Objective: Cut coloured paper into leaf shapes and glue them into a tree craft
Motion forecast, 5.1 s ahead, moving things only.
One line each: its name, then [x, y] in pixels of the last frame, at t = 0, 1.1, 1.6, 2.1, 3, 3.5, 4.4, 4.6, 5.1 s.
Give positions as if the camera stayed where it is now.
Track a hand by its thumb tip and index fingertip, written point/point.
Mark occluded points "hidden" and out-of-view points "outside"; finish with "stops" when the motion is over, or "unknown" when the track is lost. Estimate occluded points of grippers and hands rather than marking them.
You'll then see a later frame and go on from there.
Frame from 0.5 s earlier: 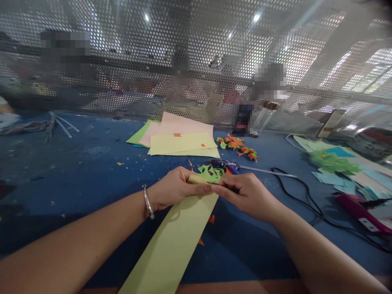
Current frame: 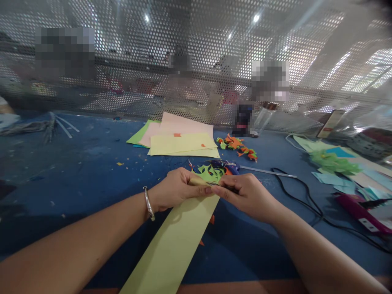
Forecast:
long pale yellow paper strip: [174, 239] [180, 237] [181, 237] [184, 237] [185, 238] [185, 239] [182, 241] stops
left hand: [217, 191]/[197, 200] [214, 189]/[212, 198] [216, 191]/[208, 202] [214, 191]/[192, 201] [215, 192]/[197, 203] [215, 194]/[189, 199] [215, 196]/[187, 195] stops

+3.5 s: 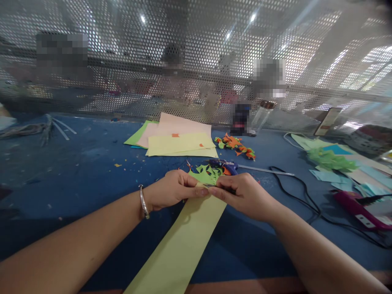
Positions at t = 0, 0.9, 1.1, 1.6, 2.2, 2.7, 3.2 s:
long pale yellow paper strip: [181, 240] [179, 242] [179, 242] [177, 243] [177, 244] [176, 247] [176, 248]
left hand: [212, 194]/[186, 199] [212, 196]/[184, 195] [212, 196]/[184, 195] [212, 198]/[183, 196] [214, 202]/[185, 198] stops

